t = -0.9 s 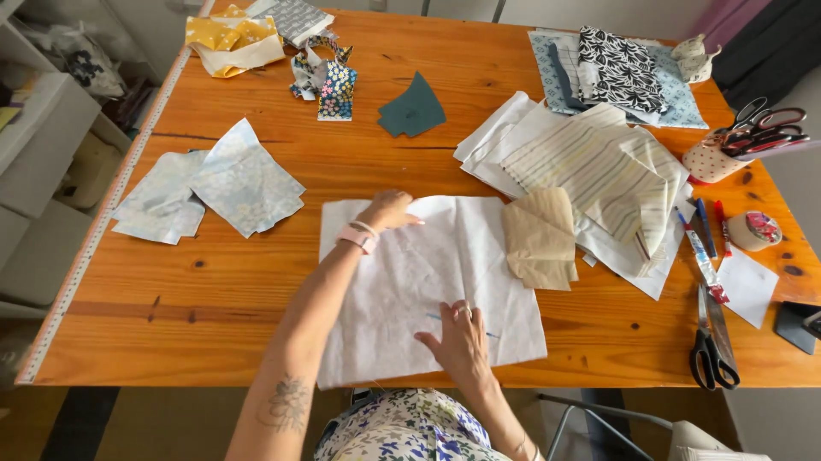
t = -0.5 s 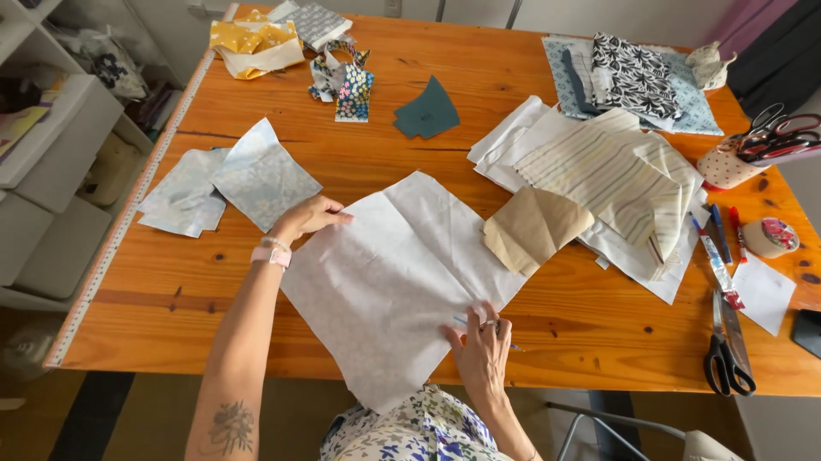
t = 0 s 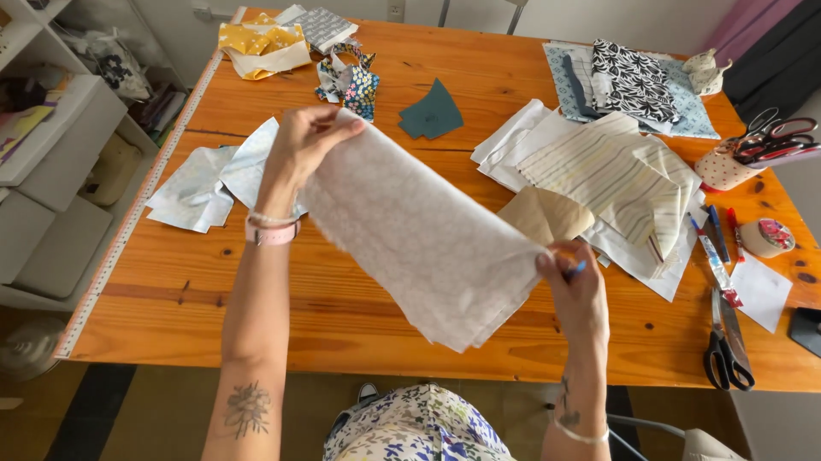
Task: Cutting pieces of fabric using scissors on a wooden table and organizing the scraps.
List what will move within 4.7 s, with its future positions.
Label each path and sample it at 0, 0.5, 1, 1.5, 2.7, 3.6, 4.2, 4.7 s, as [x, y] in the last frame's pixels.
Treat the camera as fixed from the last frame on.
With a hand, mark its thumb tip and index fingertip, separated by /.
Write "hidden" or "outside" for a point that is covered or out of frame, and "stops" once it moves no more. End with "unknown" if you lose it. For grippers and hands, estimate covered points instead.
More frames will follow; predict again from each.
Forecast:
white fabric piece: [417, 237] [420, 273] [419, 275] [422, 272] [416, 268] [415, 262] [421, 256] [421, 256]
tan paper pattern piece: [544, 218] [544, 218] [544, 218] [544, 218] [574, 245] [574, 244] [588, 213] [445, 250]
thin blue pen: [576, 269] [509, 280] [523, 258] [515, 248] hidden [552, 278] [552, 278] hidden
left hand: [367, 131]/[357, 128] [372, 216]/[359, 224] [361, 221]/[354, 230] [362, 228]/[352, 234] [454, 317]/[479, 282] [471, 336]/[458, 337] [471, 297]/[473, 259] [466, 347]/[456, 349]
right hand: [541, 260]/[550, 252] [486, 291]/[505, 285] [499, 262]/[507, 263] [506, 249]/[512, 247] [563, 292]/[562, 264] [460, 203]/[468, 172] [596, 217]/[610, 214] [469, 251]/[468, 240]

